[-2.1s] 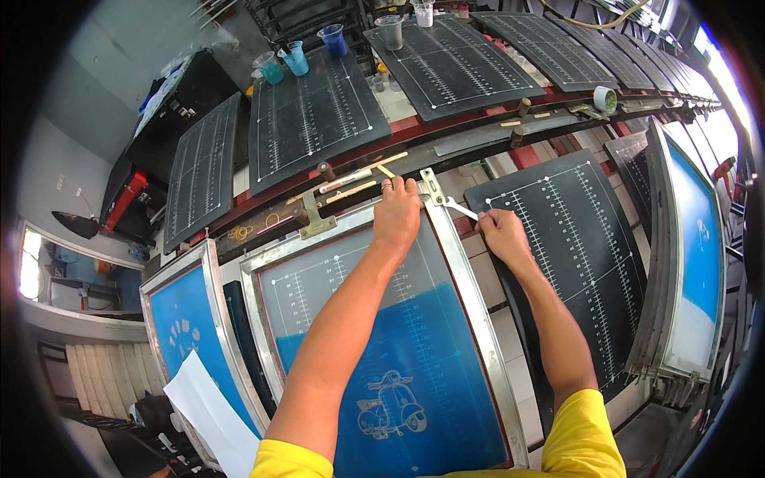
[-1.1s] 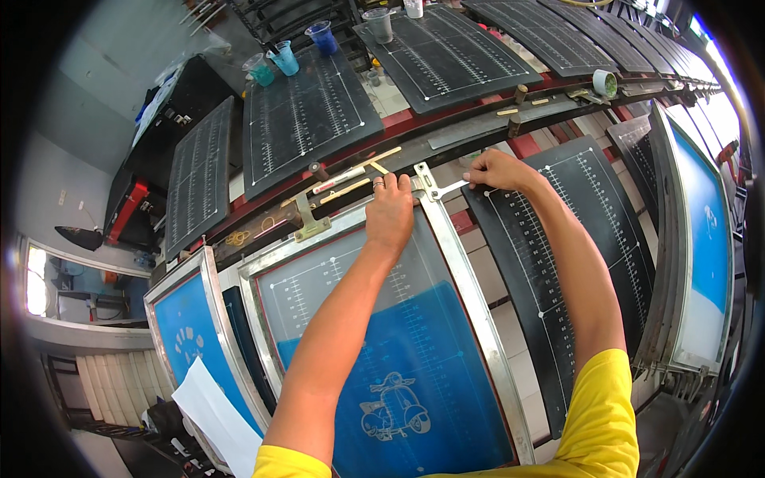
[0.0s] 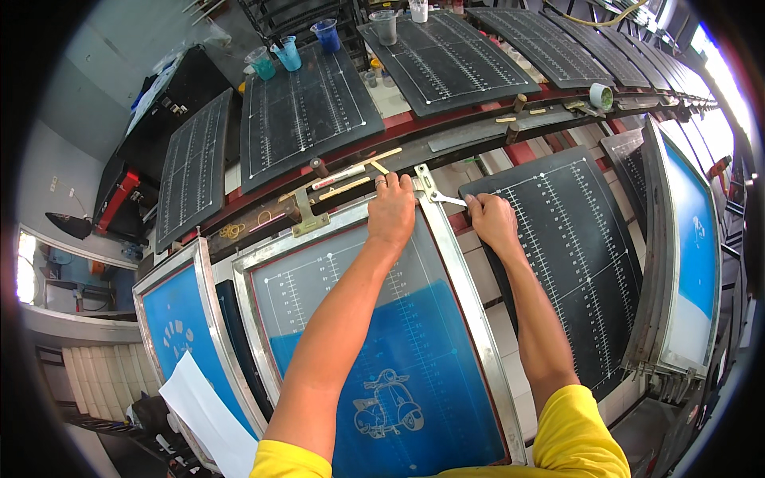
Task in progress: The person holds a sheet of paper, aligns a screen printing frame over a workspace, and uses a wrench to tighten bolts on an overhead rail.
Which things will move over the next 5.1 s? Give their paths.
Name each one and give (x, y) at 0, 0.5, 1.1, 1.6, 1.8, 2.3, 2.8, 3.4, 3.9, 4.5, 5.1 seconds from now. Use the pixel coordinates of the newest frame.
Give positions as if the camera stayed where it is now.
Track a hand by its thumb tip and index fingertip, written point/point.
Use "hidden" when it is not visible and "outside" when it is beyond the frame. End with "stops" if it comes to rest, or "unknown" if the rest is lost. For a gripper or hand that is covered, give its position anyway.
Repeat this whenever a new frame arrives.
silver combination wrench: (458, 202) (458, 203) (502, 197) (503, 200) (508, 196) (514, 188) (524, 186) (546, 184) (535, 173) (328, 210) (356, 309)
left hand: (414, 200)/(404, 185) (415, 199)/(404, 184) (408, 201)/(398, 185) (399, 202)/(393, 187) (396, 203)/(392, 177) (313, 233)/(309, 219) (292, 255)/(277, 238) (313, 237)/(297, 221) stops
right hand: (469, 198)/(477, 213) (468, 201)/(475, 215) (512, 201)/(512, 211) (514, 204)/(512, 213) (519, 202)/(515, 212) (524, 196)/(518, 200) (532, 196)/(526, 197) (550, 192)/(544, 197) (535, 189)/(530, 184) (333, 218)/(334, 206) (361, 309)/(360, 300)

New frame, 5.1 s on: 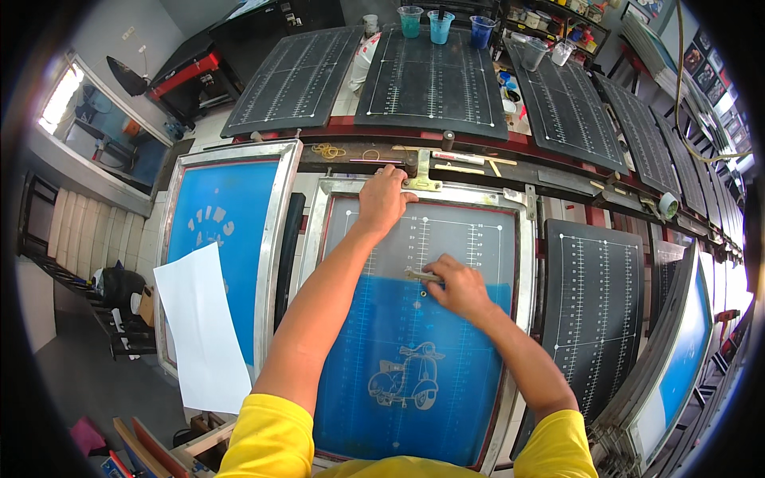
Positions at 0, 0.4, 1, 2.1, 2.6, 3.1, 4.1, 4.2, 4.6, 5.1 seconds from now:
silver combination wrench: (426, 277) (419, 289) (440, 256) (441, 178) stops
right hand: (431, 279)/(433, 271) (422, 296)/(430, 290) (443, 261)/(445, 250) (441, 187)/(446, 179) stops

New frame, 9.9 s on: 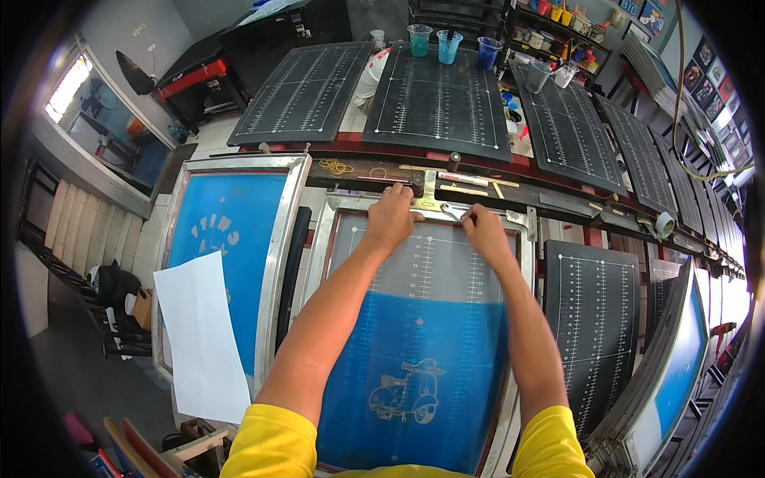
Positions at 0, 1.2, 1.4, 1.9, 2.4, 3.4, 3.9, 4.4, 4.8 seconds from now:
silver combination wrench: (457, 217) (446, 194) (446, 195) (447, 197) (466, 218) (463, 211) (432, 230) (465, 215) (461, 207)
right hand: (463, 218)/(466, 219) (443, 208)/(453, 203) (443, 207)/(453, 203) (441, 206)/(453, 201) (469, 223)/(468, 215) (465, 217)/(464, 208) (427, 232)/(436, 232) (464, 221)/(465, 212) (464, 213)/(463, 206)

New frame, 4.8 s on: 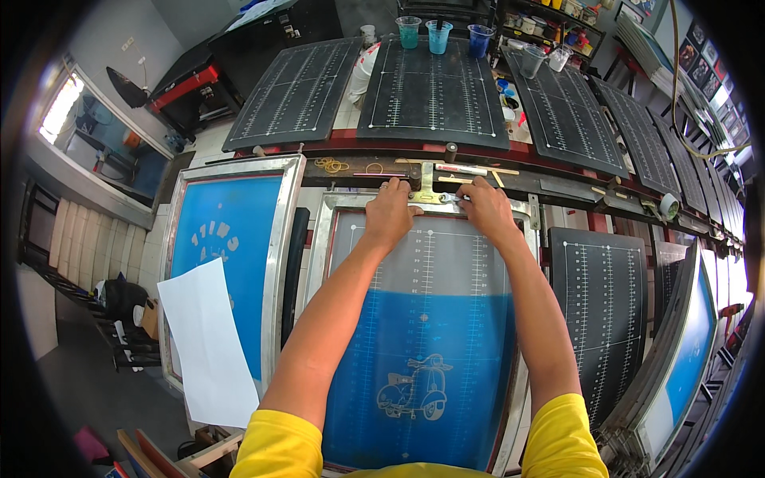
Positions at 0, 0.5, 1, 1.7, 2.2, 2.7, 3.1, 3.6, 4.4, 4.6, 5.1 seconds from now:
silver combination wrench: (461, 198) (462, 196) (463, 194) (452, 209) (464, 207) (460, 203) (464, 201) (453, 224) (465, 213) (463, 210) (447, 222)
right hand: (465, 204)/(464, 197) (465, 201)/(464, 194) (466, 198)/(465, 191) (447, 214)/(457, 208) (457, 212)/(462, 206) (464, 204)/(463, 199) (467, 202)/(467, 203) (455, 229)/(453, 228) (475, 222)/(466, 225) (475, 216)/(466, 222) (445, 228)/(438, 232)

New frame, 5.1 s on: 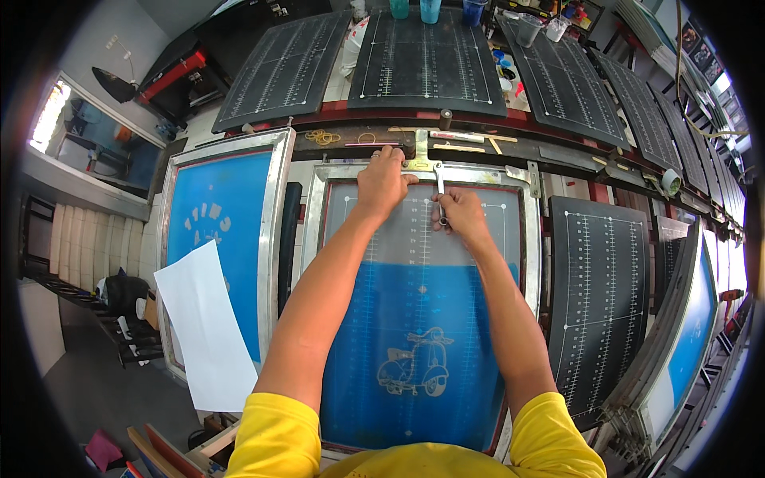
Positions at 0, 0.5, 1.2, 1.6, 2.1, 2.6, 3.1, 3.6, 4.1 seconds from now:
silver combination wrench: (441, 191) (435, 180) (429, 172) (427, 166) (401, 197) (401, 158) (399, 151) hidden hidden
left hand: (415, 178)/(401, 162) (414, 179)/(401, 162) (405, 175)/(400, 162) (400, 178)/(401, 160) (394, 174)/(404, 160) (398, 179)/(400, 163) (398, 176)/(397, 158) (396, 168)/(397, 150) (397, 168)/(397, 153)
right hand: (439, 197)/(432, 201) (448, 189)/(441, 195) (438, 178)/(435, 185) (440, 168)/(442, 174) (398, 192)/(397, 200) (413, 171)/(418, 163) (406, 163)/(414, 158) (408, 157)/(413, 149) (407, 155)/(415, 147)

